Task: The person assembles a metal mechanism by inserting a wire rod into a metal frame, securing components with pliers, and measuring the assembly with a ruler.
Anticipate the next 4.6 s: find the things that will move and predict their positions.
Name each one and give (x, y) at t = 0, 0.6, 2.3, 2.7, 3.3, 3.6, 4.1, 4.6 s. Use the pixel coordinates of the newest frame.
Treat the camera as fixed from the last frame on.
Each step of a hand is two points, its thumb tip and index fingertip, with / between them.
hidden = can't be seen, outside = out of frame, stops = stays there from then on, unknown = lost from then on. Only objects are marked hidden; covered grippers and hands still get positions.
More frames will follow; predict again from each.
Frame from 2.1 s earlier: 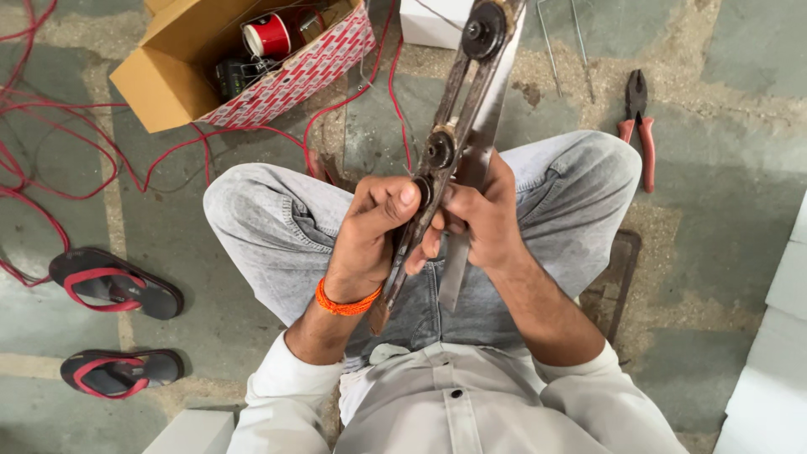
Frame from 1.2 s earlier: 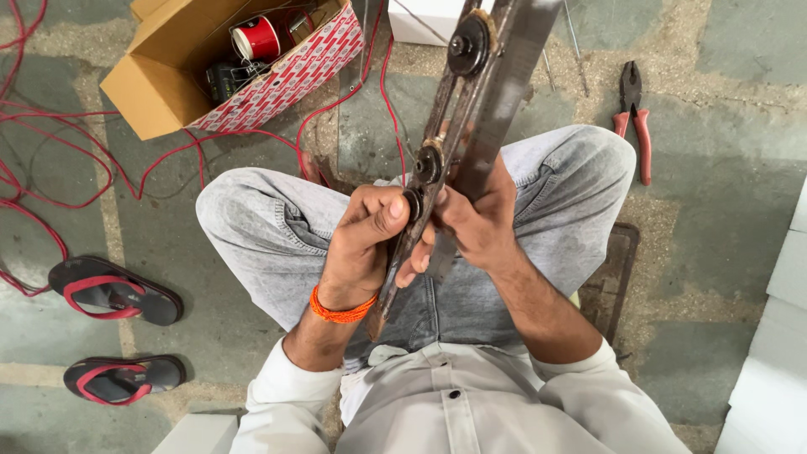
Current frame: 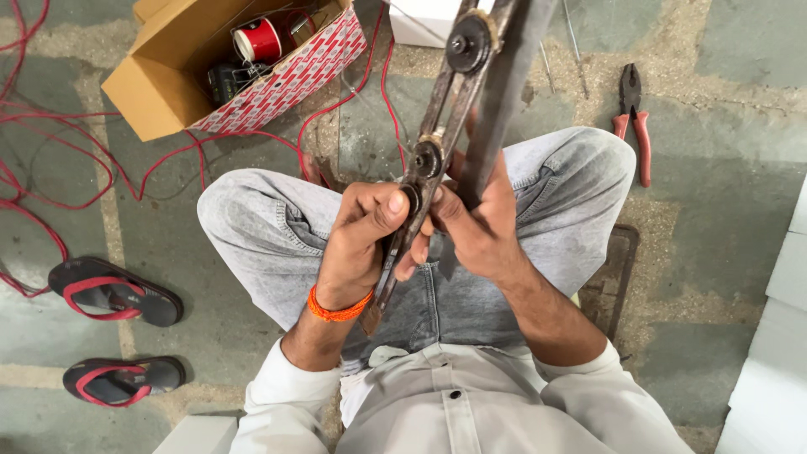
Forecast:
slotted metal frame with bolts: (432, 149) (440, 131) (407, 163) (421, 165) (434, 140) (440, 157) (427, 164) (433, 161)
steel ruler: (507, 82) (487, 166) (599, 147) (632, 118) (675, 81) stops
red-handled pliers: (632, 117) (632, 117) (632, 117) (632, 117) (701, 101) (567, 180) (531, 185) (521, 212)
left hand: (396, 193)/(425, 229) (409, 177)/(421, 204) (406, 177)/(375, 187) (416, 181)/(393, 199) (401, 150)/(420, 199) (404, 161)/(435, 218) (393, 169)/(425, 225) (389, 170)/(418, 238)
right hand: (435, 189)/(475, 112) (488, 148)/(471, 127) (707, 91)/(714, 75) unknown

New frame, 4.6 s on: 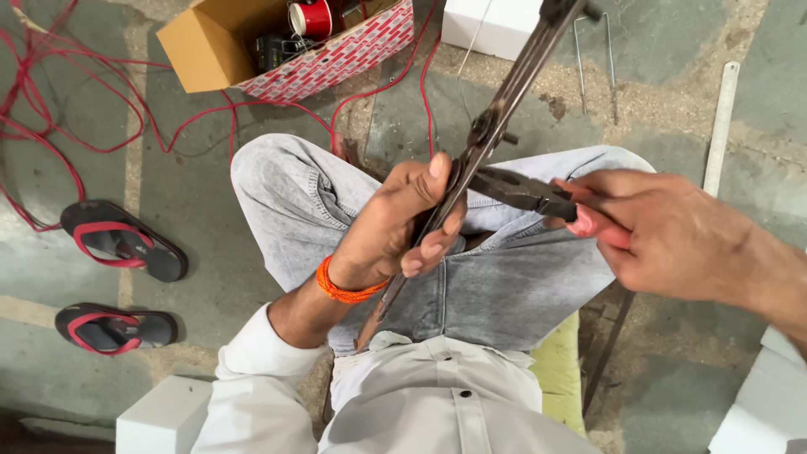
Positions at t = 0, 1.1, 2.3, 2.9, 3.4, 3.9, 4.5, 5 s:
slotted metal frame with bolts: (477, 151) (435, 154) (458, 167) (417, 157) (399, 151) (399, 158) (421, 165) (424, 168)
red-handled pliers: (567, 208) (567, 154) (522, 203) (527, 165) (504, 222) (553, 205) (538, 189) (541, 188)
left hand: (432, 155)/(449, 227) (407, 143)/(430, 201) (408, 183)/(422, 248) (382, 166)/(414, 225) (371, 163)/(398, 213) (379, 156)/(395, 214) (392, 172)/(413, 233) (393, 172)/(422, 233)
right hand: (585, 219)/(575, 208) (576, 146)/(637, 125) (535, 215)/(525, 169) (525, 170)/(583, 120) (519, 266)/(515, 234) (576, 297)/(513, 233) (540, 221)/(546, 169) (550, 205)/(590, 150)

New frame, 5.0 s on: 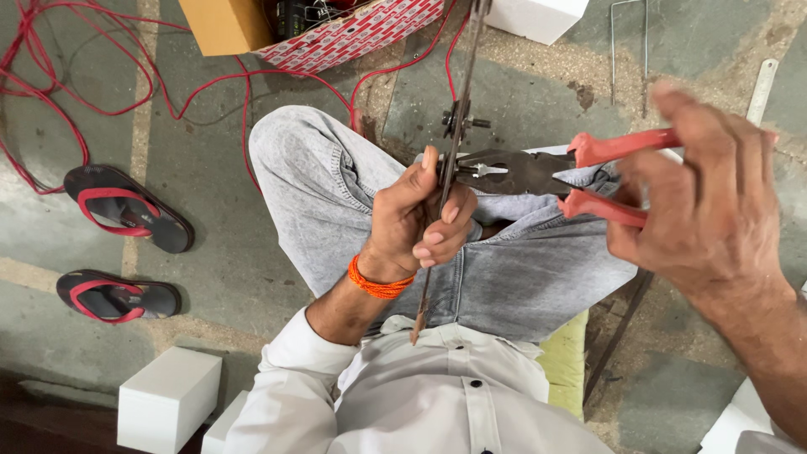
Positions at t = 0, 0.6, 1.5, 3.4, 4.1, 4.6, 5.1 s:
slotted metal frame with bolts: (451, 149) (466, 194) (524, 228) (432, 44) (441, 37) (445, 40) (448, 40)
steel ruler: (760, 98) hidden hidden (750, 26) (613, 19) (618, 21) (626, 21)
red-handled pliers: (570, 177) (575, 229) (607, 265) (709, 148) stops
left hand: (419, 152)/(444, 216) (435, 240)/(469, 285) (473, 268)/(494, 310) (446, 65)/(424, 44) (450, 48)/(432, 37) (453, 50)/(436, 38) (456, 53)/(439, 38)
right hand: (576, 195)/(624, 140) (573, 229)/(627, 169) (608, 304)/(658, 233) outside (634, 16)/outside (635, 16)/outside (636, 19)/outside

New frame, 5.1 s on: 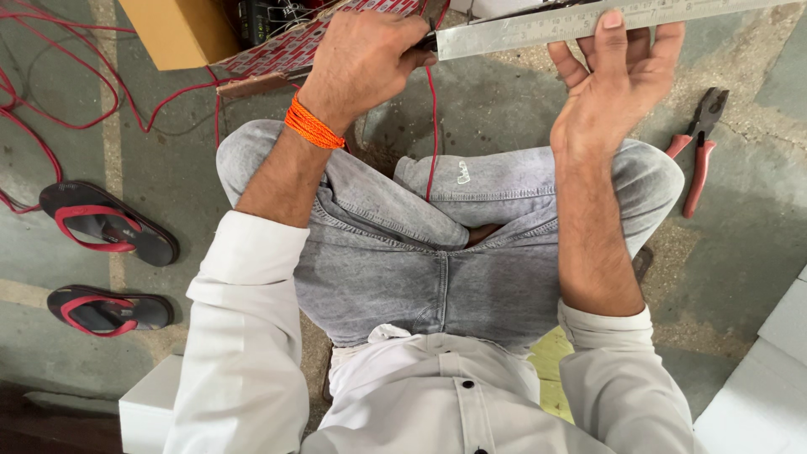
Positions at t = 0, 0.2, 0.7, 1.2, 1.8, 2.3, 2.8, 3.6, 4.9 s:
slotted metal frame with bolts: (422, 43) (424, 44) (422, 45) (423, 46) (424, 45) (413, 42) (412, 25) (408, 31) outside
steel ruler: (605, 18) (606, 18) (605, 17) (606, 17) (622, 39) outside outside outside (748, 24)
long red electrical wire: (214, 84) (214, 84) (214, 84) (214, 84) (214, 84) (214, 84) (214, 84) (214, 84) (409, 3)
left hand: (432, 56)/(413, 41) (432, 56)/(414, 42) (433, 59)/(415, 43) (432, 60)/(414, 45) (434, 62)/(412, 46) (421, 39)/(407, 40) (421, 26)/(404, 25) (414, 25)/(409, 6) outside
right hand: (615, 19)/outside (618, 19)/outside (618, 19)/outside (619, 20)/outside (627, 29)/(664, 1) (421, 13)/(429, 3) (434, 4)/outside outside outside

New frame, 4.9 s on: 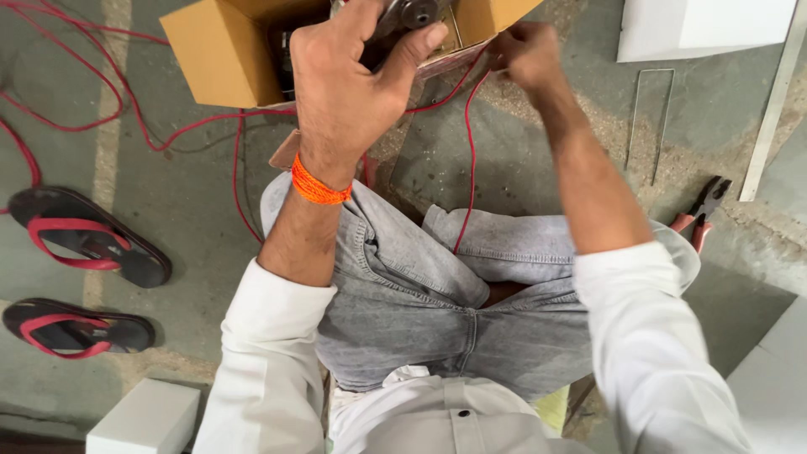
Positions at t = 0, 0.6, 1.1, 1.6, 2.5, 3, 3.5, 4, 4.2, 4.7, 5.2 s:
slotted metal frame with bolts: (393, 25) (395, 210) (456, 261) (483, 280) (524, 300) (491, 288) (530, 284) (542, 296) (535, 284) (517, 284) (504, 279)
long red electrical wire: (460, 86) (634, 436) (503, 381) (553, 418) (503, 371) (528, 409) (484, 390) (484, 393) (483, 383) (488, 355) (477, 343)
left hand: (439, 26)/outside (453, 244)/(432, 229) (503, 316)/(502, 282) (510, 353)/(515, 334) (533, 389)/(520, 287) (526, 388)/(497, 280) (514, 359)/(502, 301) (516, 363)/(509, 308) (509, 353)/(504, 299) (497, 347)/(495, 301) (486, 341)/(476, 285)
right hand: (499, 29)/(495, 31) (653, 255)/(653, 258) (482, 327)/(482, 308) (571, 313)/(544, 300) (527, 331)/(537, 321) (537, 338)/(551, 329) (526, 344)/(535, 331) (528, 335)/(540, 324) (524, 336)/(538, 327) (508, 324)/(516, 317) (499, 334)/(512, 333)

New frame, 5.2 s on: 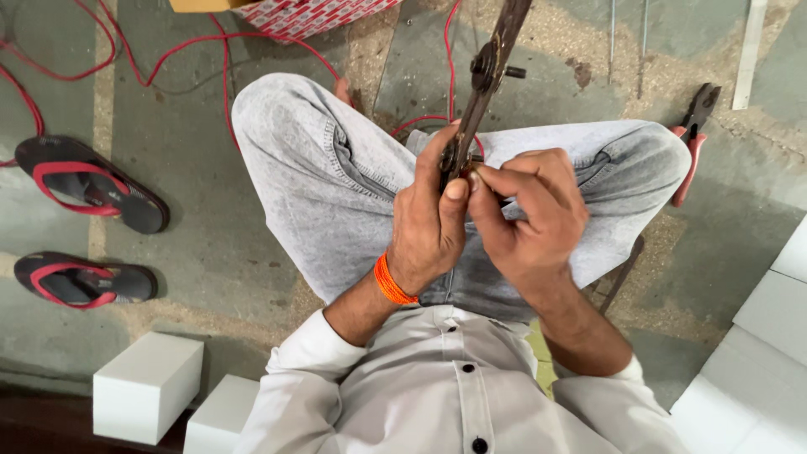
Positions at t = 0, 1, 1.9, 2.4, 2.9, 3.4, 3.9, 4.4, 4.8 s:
slotted metal frame with bolts: (477, 107) (516, 135) (467, 120) (217, 160) (324, 130) (444, 114) (480, 132) (490, 127) (480, 126)
long red electrical wire: (435, 119) (458, 121) (436, 124) (461, 118) (433, 98) (463, 121) (444, 118) stops
small metal nut: hidden hidden hidden hidden hidden (454, 196) (474, 202) (480, 206) hidden
left hand: (460, 177)/(449, 125) (489, 203)/(482, 162) (442, 193)/(443, 172) (252, 206)/(296, 168) (323, 182)/(351, 152) (439, 195)/(431, 151) (465, 207)/(446, 161) (468, 207)/(452, 160) (467, 249)/(445, 150)
right hand: (474, 175)/(487, 168) (492, 200)/(508, 189) (474, 209)/(456, 189) (482, 9)/outside outside (457, 189)/(467, 176) (474, 204)/(489, 193) (506, 198)/(487, 185) (511, 205)/(493, 179)

